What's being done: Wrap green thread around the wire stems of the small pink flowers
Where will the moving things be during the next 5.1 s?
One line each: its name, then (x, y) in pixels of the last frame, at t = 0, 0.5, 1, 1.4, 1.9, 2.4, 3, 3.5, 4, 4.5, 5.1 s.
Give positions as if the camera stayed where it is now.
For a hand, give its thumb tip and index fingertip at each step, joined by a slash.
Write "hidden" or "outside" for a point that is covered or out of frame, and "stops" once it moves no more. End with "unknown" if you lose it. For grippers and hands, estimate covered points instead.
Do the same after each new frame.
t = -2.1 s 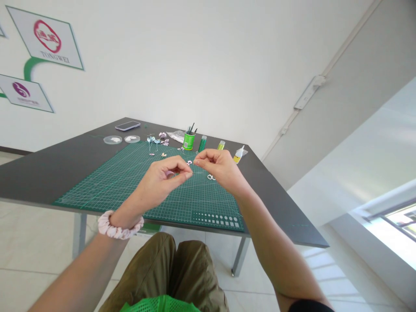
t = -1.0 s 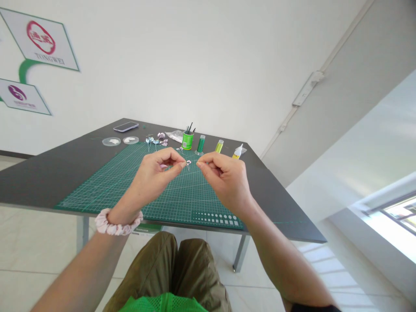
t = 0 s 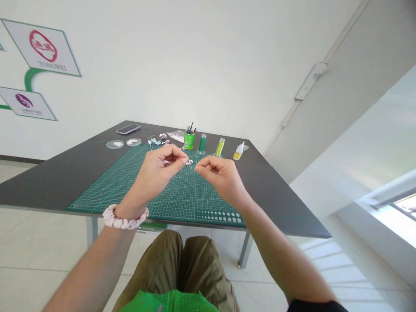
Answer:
pink flower on wire stem: (167, 163) (169, 166) (163, 170) (155, 164) (165, 160) (172, 166) (167, 163) (167, 160) (173, 172) (165, 175) (167, 163)
left hand: (188, 160)/(186, 164) (190, 162)/(188, 169) (189, 169)/(186, 179) (181, 160)/(180, 168) (188, 157)/(187, 164) (195, 165)/(193, 176) (192, 160)/(191, 171) (191, 155)/(189, 165) (195, 165)/(194, 178) (193, 171)/(191, 185) (190, 155)/(190, 167)
right hand: (196, 168)/(197, 174) (201, 160)/(201, 170) (190, 155)/(200, 163) (184, 163)/(190, 168) (196, 170)/(196, 182) (205, 157)/(208, 170) (198, 158)/(202, 166) (200, 174)/(197, 190) (206, 161)/(210, 178) (193, 165)/(199, 168) (196, 173)/(198, 186)

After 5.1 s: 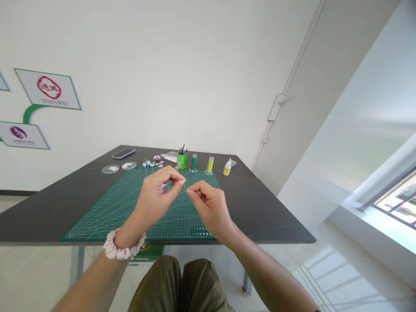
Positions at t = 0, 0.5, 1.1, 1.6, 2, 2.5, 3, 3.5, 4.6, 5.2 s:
pink flower on wire stem: (166, 185) (167, 188) (163, 189) (164, 190) (165, 193) (158, 196) (160, 191) (164, 197) (159, 193) (164, 207)
thin green thread: (186, 187) (189, 184) (190, 185) (183, 191) (187, 185) (183, 189) (180, 192) hidden (180, 195) (185, 197)
left hand: (182, 179)/(182, 187) (181, 181)/(182, 191) (184, 185)/(184, 193) (179, 182)/(180, 190) (181, 187)/(182, 195) (179, 190)/(179, 200) (176, 184)/(177, 193) (180, 189)/(181, 199) (175, 186)/(176, 195) (179, 197)/(180, 207)
right hand: (187, 191)/(189, 201) (197, 183)/(197, 196) (188, 185)/(197, 187) (188, 195)/(187, 207) (193, 181)/(194, 191) (180, 186)/(187, 189) (185, 196)/(184, 208) (189, 186)/(189, 200) (183, 198)/(182, 209) (190, 192)/(197, 205)

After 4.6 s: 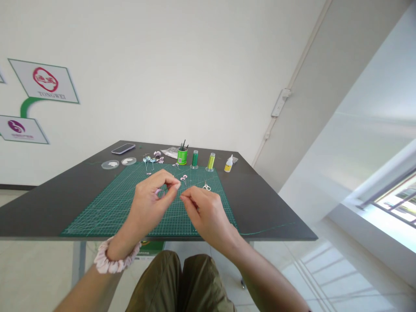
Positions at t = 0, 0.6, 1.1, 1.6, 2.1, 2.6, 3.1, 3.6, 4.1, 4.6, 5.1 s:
pink flower on wire stem: (159, 191) (164, 205) (153, 212) (158, 201) (157, 207) (156, 213) (151, 198) (155, 194) (152, 193) (155, 198) (161, 196)
thin green thread: (181, 192) (187, 195) (182, 206) (178, 203) (187, 202) (181, 197) (176, 203) (177, 206) hidden hidden hidden
left hand: (176, 183)/(177, 192) (180, 195)/(181, 206) (177, 204)/(177, 216) (175, 191)/(176, 202) (180, 196)/(181, 209) (180, 204)/(181, 215) (173, 192)/(173, 198) (177, 188)/(175, 191) (177, 189)/(172, 195) (180, 195)/(174, 202) (190, 198)/(182, 204)
right hand: (184, 196)/(183, 207) (192, 190)/(199, 204) (176, 206)/(181, 208) (179, 208)/(183, 221) (195, 201)/(197, 218) (176, 190)/(183, 195) (174, 209)/(179, 211) (175, 211)/(179, 214) (186, 192)/(184, 182) (177, 195)/(178, 200) (189, 197)/(187, 205)

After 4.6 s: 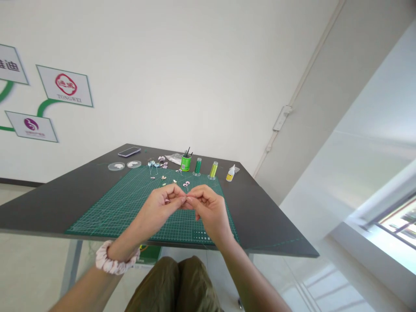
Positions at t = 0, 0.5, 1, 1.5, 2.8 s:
pink flower on wire stem: (168, 199) (173, 198) (178, 196) (169, 190) hidden
left hand: (191, 197)/(185, 204) (201, 201)/(192, 206) (201, 216)/(197, 208) unknown
right hand: (187, 198)/(188, 203) (198, 200)/(196, 208) (199, 193)/(197, 201) (191, 190)/(191, 198) (193, 195)/(195, 203)

